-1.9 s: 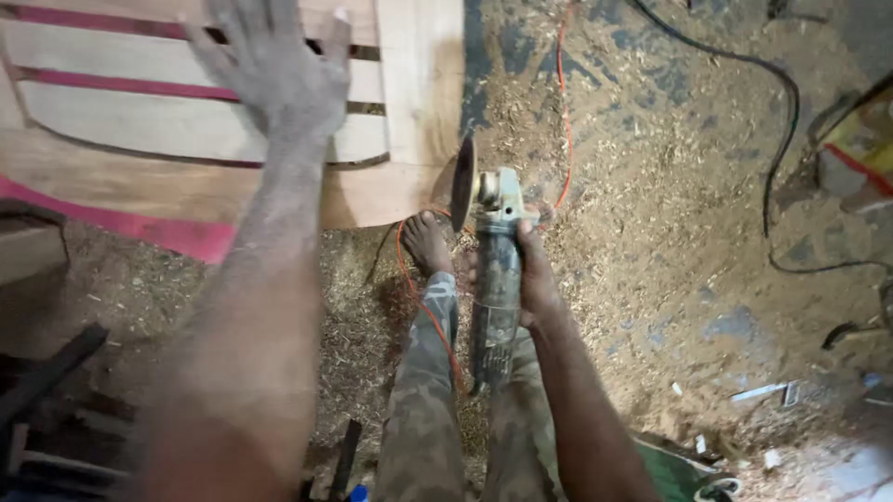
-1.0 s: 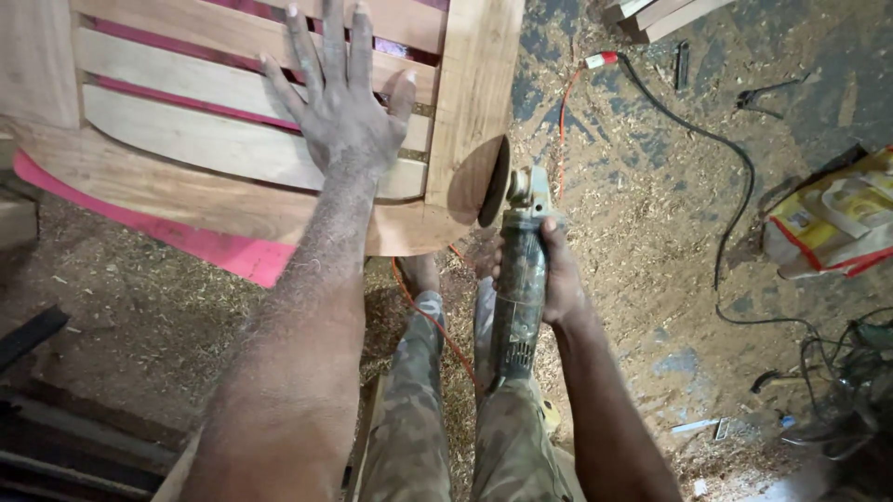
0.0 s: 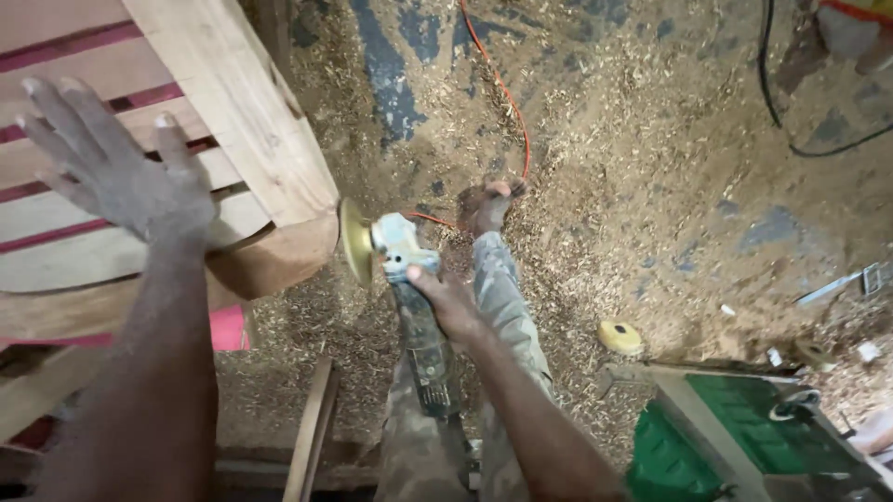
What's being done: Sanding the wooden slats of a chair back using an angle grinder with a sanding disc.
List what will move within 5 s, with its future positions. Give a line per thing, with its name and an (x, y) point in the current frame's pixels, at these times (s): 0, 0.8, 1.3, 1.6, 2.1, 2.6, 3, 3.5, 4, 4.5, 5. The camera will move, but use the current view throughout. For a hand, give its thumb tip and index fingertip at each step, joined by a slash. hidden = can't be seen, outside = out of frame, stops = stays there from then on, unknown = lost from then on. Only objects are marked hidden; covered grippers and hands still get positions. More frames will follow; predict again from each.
angle grinder with sanding disc: (416, 307) (419, 228) (399, 218) (398, 215) (398, 207) (416, 282) (475, 265) (465, 253) (397, 194) (380, 185) (385, 186)
slatted wooden chair panel: (91, 119) (30, 133) (39, 157) (29, 156) (34, 149) (29, 153) outside (13, 188) (39, 173) (13, 159) outside
left hand: (166, 123)/(72, 93) (164, 135)/(67, 107) (172, 137)/(82, 110) (170, 136)/(84, 108) (168, 136)/(78, 109) (162, 142)/(65, 110) (235, 112)/(62, 79) (259, 180)/(155, 137) (123, 21)/outside (93, 2)/outside outside
right hand: (411, 269)/(398, 281) (417, 185)/(401, 209) (384, 174)/(380, 196) (385, 170)/(379, 197) (380, 159)/(377, 186) (418, 241)/(403, 262) (501, 222)/(460, 236) (484, 211)/(450, 219) (408, 140)/(377, 159) (389, 127)/(361, 148) (392, 130)/(365, 156)

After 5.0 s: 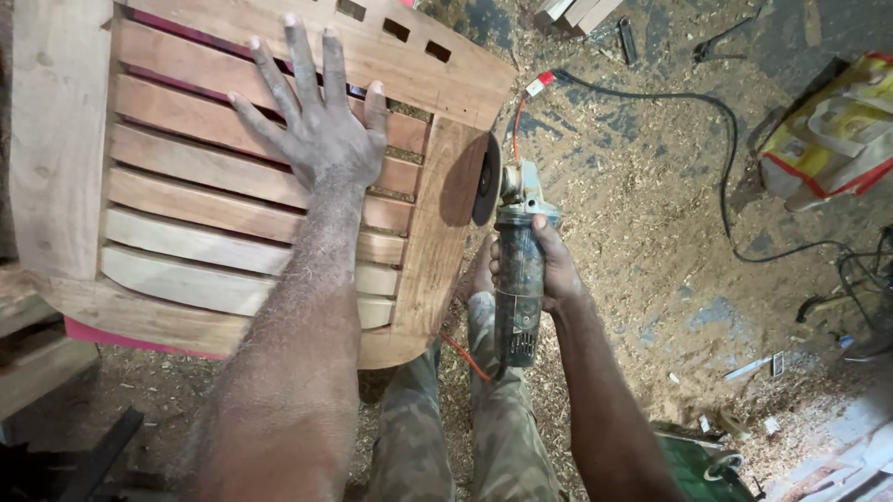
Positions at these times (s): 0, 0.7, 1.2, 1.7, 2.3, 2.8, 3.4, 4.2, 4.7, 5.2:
angle grinder with sanding disc: (520, 258) (523, 261) (520, 271) (512, 247) (519, 243) (518, 245) (521, 211) (520, 221) (524, 207) (527, 242)
slatted wooden chair panel: (258, 181) (267, 169) (284, 150) (299, 149) (305, 148) (301, 145) (307, 144) (307, 141) (303, 140) (300, 140)
left hand: (377, 81)/(325, 28) (385, 88)/(332, 21) (377, 72)/(325, 5) (366, 58)/outside (369, 58)/outside (367, 55)/outside (379, 55)/outside (375, 52)/outside (370, 51)/outside (360, 55)/outside
right hand: (545, 217)/(503, 229) (544, 221)/(505, 231) (533, 233)/(505, 239) (529, 216)/(499, 207) (533, 215)/(506, 204) (530, 215)/(505, 203) (546, 180)/(512, 186) (541, 191)/(510, 190) (541, 175)/(505, 176) (537, 213)/(513, 197)

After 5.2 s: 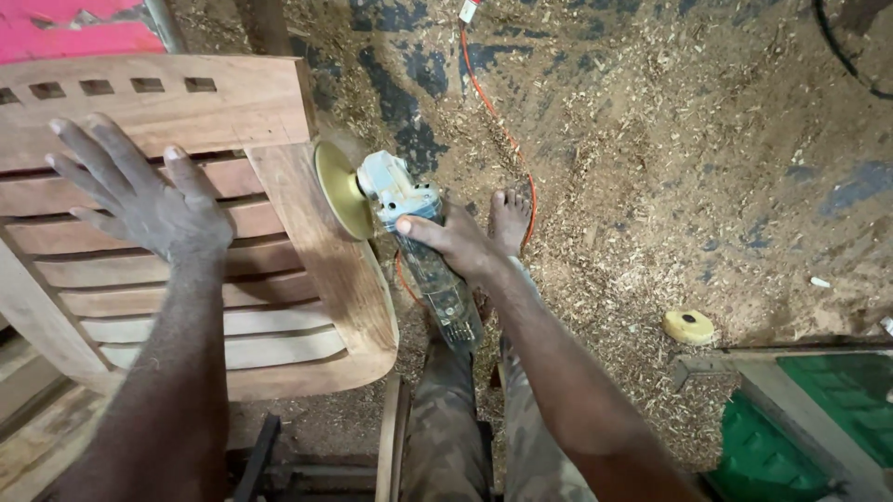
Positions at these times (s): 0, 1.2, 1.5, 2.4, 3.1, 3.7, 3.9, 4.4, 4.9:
angle grinder with sanding disc: (419, 248) (419, 230) (426, 243) (400, 200) (425, 236) (430, 256) (432, 261) (460, 306) (428, 201)
slatted wooden chair panel: (167, 248) (172, 253) (176, 251) (167, 256) (177, 249) (177, 248) (178, 250) (165, 250) (144, 253)
left hand: (175, 151)/(99, 123) (181, 157)/(106, 129) (183, 157)/(106, 129) (183, 153)/(106, 127) (180, 153)/(106, 126) (180, 147)/(106, 122) (181, 146)/(108, 121) (186, 145)/(113, 114) (203, 145)/(117, 110)
right hand: (400, 226)/(401, 202) (401, 202)/(403, 185) (408, 220)/(408, 199) (394, 166)/(388, 172) (410, 213)/(410, 192) (417, 230)/(417, 221) (418, 236)/(419, 219) (444, 281)/(449, 280) (435, 156)/(412, 168)

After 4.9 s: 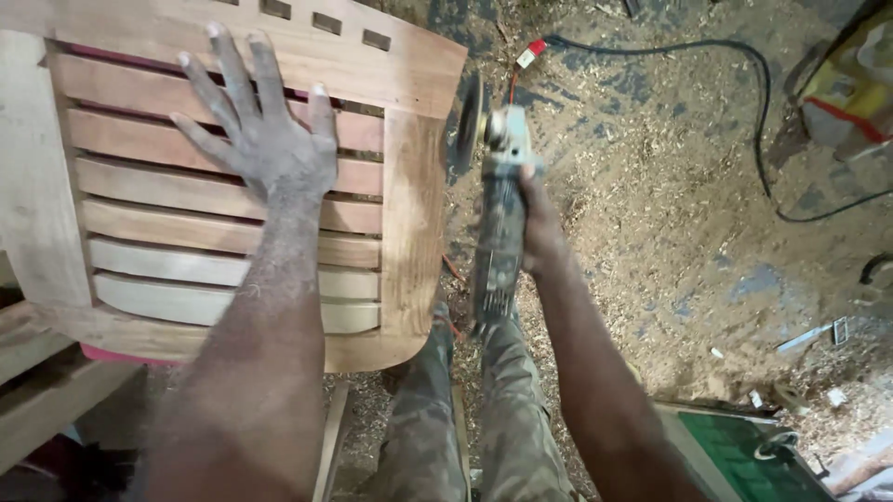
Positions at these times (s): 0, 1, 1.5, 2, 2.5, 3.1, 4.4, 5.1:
angle grinder with sanding disc: (501, 209) (501, 297) (500, 276) (502, 259) (500, 247) (503, 271) (500, 328) (493, 390)
slatted wooden chair panel: (223, 181) (233, 180) (222, 194) (224, 197) (222, 192) (224, 193) (234, 187) (263, 177)
left hand: (322, 94)/(254, 34) (331, 90)/(261, 31) (324, 95)/(265, 40) (326, 94)/(266, 40) (321, 90)/(265, 41) (326, 95)/(268, 46) (337, 95)/(276, 47) (334, 81)/(267, 32)
right hand: (527, 169)/(490, 176) (509, 263)/(483, 271) (519, 230)/(480, 246) (518, 212)/(481, 234) (516, 200)/(480, 224) (517, 226)/(482, 252) (509, 283)/(478, 300) (500, 350)/(475, 364)

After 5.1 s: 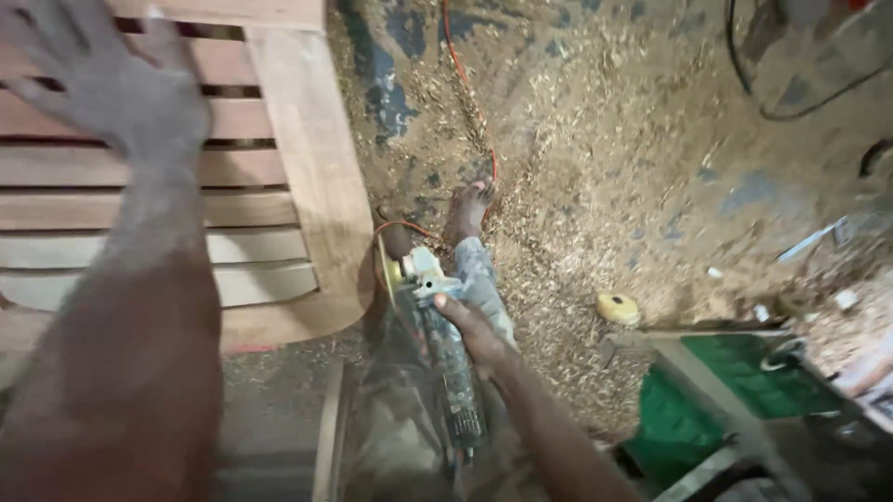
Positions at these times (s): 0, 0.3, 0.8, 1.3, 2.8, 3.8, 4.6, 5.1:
angle grinder with sanding disc: (442, 337) (464, 364) (472, 341) (401, 305) (372, 149) (468, 282) (480, 287) (460, 289)
slatted wooden chair panel: (119, 153) (118, 169) (83, 160) (85, 141) (64, 125) (68, 153) outside outside
left hand: (167, 21)/outside (200, 78)/(162, 6) (305, 297)/(315, 241) (109, 45)/outside (117, 42)/outside outside (224, 237)/(155, 187) (217, 266)/(182, 210)
right hand: (442, 297)/(422, 315) (473, 315)/(444, 329) (488, 302)/(456, 314) (392, 272)/(378, 271) (359, 96)/(348, 116) (469, 244)/(452, 259) (489, 245)/(465, 253) (465, 254)/(448, 270)

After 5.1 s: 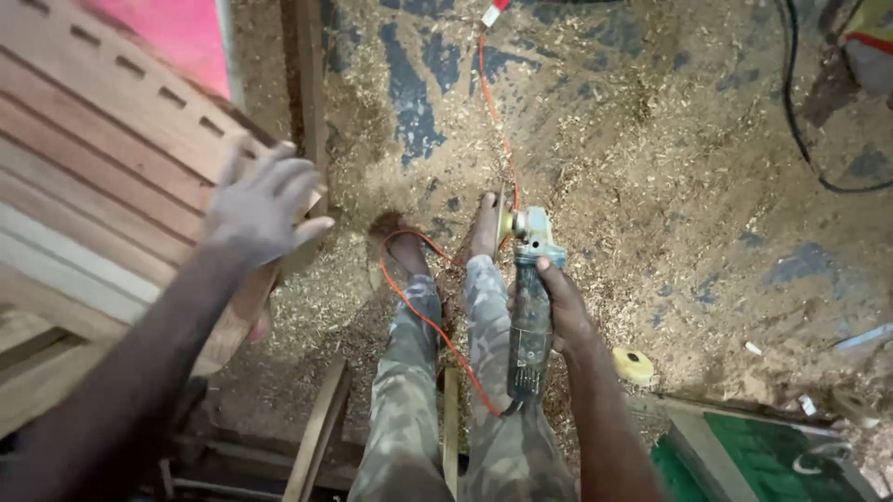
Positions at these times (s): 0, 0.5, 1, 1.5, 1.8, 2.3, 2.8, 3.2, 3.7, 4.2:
angle grinder with sanding disc: (532, 296) (527, 292) (528, 278) (540, 264) (564, 261) (541, 249) (562, 247) (556, 207) (475, 151) (456, 59)
slatted wooden chair panel: (84, 188) (67, 196) (137, 171) (131, 114) (114, 61) (68, 38) outside (112, 31) (161, 40) (168, 47)
left hand: (332, 225)/(316, 172) (256, 321)/(215, 289) (74, 312)/(29, 316) (34, 208)/outside (27, 115)/outside outside outside (314, 62)/outside outside (282, 5)/outside
right hand: (546, 262)/(521, 276) (543, 253)/(516, 268) (546, 240)/(513, 254) (569, 229)/(536, 237) (595, 219)/(556, 226) (576, 206)/(541, 208) (598, 214)/(559, 218) (590, 163)/(546, 172) (508, 94)/(461, 114) outside/(438, 22)

